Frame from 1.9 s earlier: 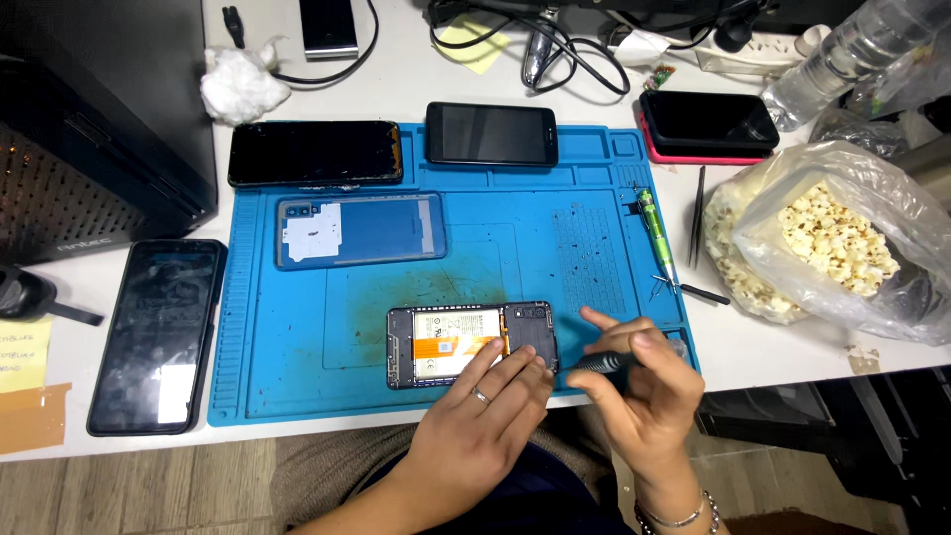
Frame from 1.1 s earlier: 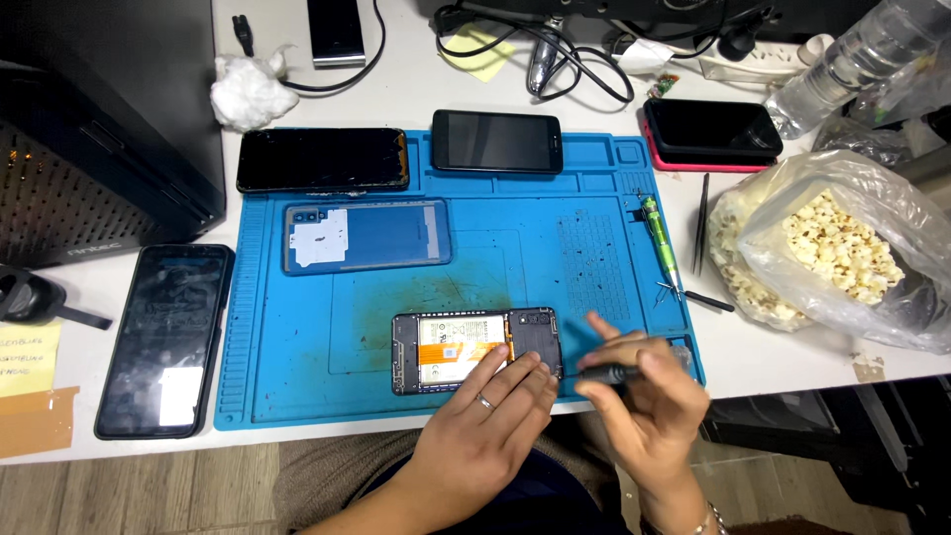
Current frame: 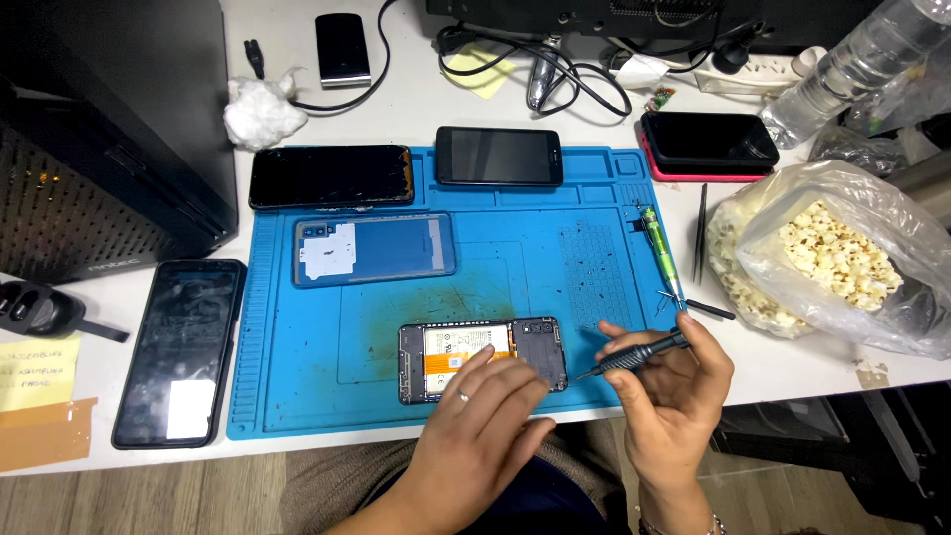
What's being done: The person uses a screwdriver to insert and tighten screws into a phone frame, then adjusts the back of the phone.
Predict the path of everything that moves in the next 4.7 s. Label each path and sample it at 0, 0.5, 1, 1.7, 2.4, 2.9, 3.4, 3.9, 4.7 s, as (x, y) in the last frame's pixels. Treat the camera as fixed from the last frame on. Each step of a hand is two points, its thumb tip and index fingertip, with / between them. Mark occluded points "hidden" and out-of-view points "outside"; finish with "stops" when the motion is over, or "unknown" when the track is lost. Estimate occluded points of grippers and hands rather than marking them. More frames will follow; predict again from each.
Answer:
dark grey precision screwdriver: (632, 357) (634, 360) (669, 341) stops
left hand: (550, 418)/(548, 393) (542, 386)/(540, 384) (507, 349)/(511, 343) (503, 264)/(499, 269) (540, 312)/(544, 311) (579, 365)/(561, 377) (566, 371)/(565, 386) (584, 375)/(571, 389) (572, 380)/(565, 390)
right hand: (616, 372)/(683, 320) (616, 378)/(689, 323) (648, 352)/(727, 307) (648, 357)/(721, 307) (651, 358)/(722, 309) stops

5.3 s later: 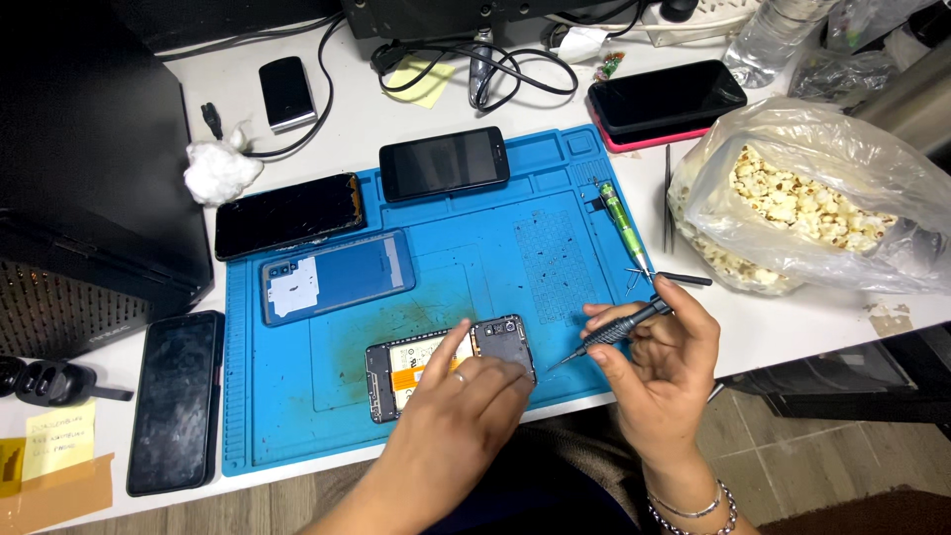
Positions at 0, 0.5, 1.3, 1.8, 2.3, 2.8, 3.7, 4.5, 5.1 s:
left hand: (517, 391)/(528, 387) (518, 412)/(533, 388) (512, 406)/(531, 385) (516, 405)/(526, 384) (513, 403)/(532, 383) (516, 390)/(530, 388) (522, 382)/(524, 396) stops

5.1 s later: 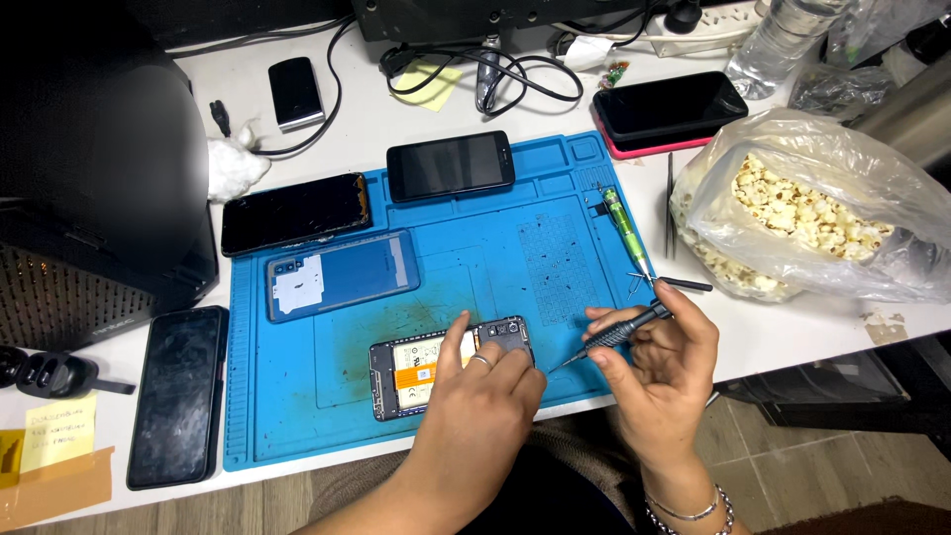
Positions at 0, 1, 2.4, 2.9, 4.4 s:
dark grey precision screwdriver: (614, 334) (614, 334) hidden (638, 301) (554, 410)
left hand: (520, 379)/(522, 395) (526, 372)/(521, 385) (532, 210)/(532, 218) (516, 276)/(523, 278) (460, 436)/(469, 425)
right hand: (598, 351)/(660, 290) (597, 349)/(659, 289) (605, 355)/(665, 291) (613, 317)/(641, 263) (505, 428)/(514, 427)

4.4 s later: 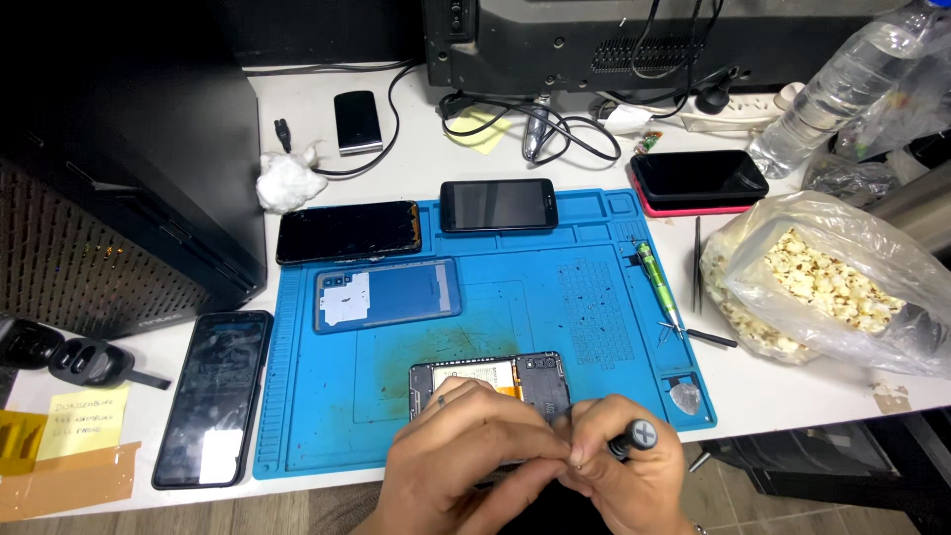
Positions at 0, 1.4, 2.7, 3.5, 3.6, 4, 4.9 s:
dark grey precision screwdriver: (624, 443) (689, 347) (689, 356) (667, 357) (662, 361) (641, 382) (617, 393)
left hand: (557, 456)/(564, 446) (584, 406)/(576, 413) (577, 424)/(586, 419) (569, 428)/(579, 419) (571, 433)/(578, 420) (568, 456)/(576, 423) (554, 459)/(573, 422)
right hand: (579, 455)/(579, 457) (679, 356)/(715, 312) (672, 369)/(714, 327) (647, 370)/(687, 327) (638, 377)/(677, 334) (623, 400)/(666, 353) (615, 414)/(654, 368)

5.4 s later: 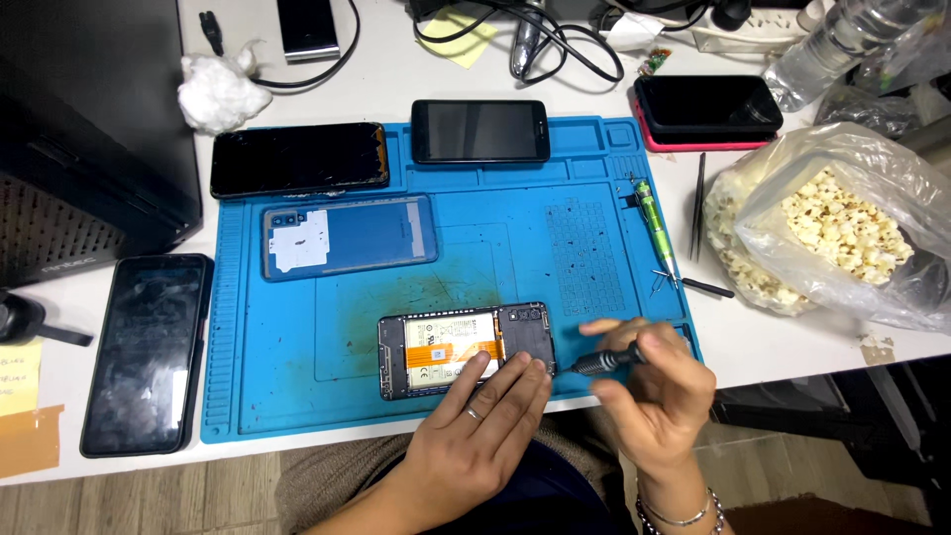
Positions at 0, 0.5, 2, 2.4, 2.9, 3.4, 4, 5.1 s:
dark grey precision screwdriver: (600, 363) (595, 363) (604, 361) (592, 363) (576, 366) (579, 374) (595, 371) (561, 336)
left hand: (530, 423)/(551, 384) (525, 423)/(548, 385) (525, 427)/(547, 388) (520, 426)/(543, 394) (513, 425)/(540, 390) (515, 427)/(541, 389) (510, 432)/(530, 401) (512, 435)/(517, 419)
right hand: (597, 383)/(647, 344) (602, 378)/(644, 343) (588, 378)/(644, 350) (535, 389)/(562, 387) (593, 381)/(608, 345) (575, 387)/(617, 356) (568, 382)/(636, 358) (535, 358)/(609, 306)

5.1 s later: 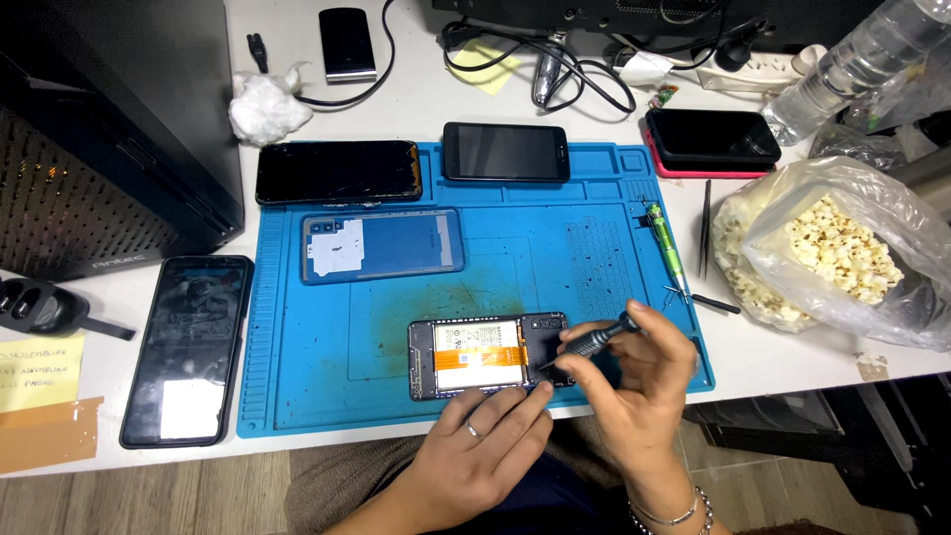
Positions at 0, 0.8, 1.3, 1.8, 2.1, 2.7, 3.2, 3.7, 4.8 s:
dark grey precision screwdriver: (588, 342) (671, 317) (675, 319) (674, 318) (674, 320) (675, 321) (675, 321) (673, 323) (589, 328)
left hand: (542, 434)/(544, 420) (510, 370)/(519, 358) (515, 291)/(510, 298) (546, 341)/(530, 345) (553, 366)/(532, 365) (549, 367)/(536, 367) (553, 366)/(541, 365) (548, 366)/(539, 369) (537, 410)/(543, 390)
right hand: (563, 363)/(634, 315) (649, 326)/(730, 285) (651, 329)/(729, 287) (649, 330)/(726, 284) (647, 331)/(723, 287) (648, 334)/(722, 288) (648, 336)/(722, 289) (649, 336)/(720, 289) (576, 346)/(626, 286)

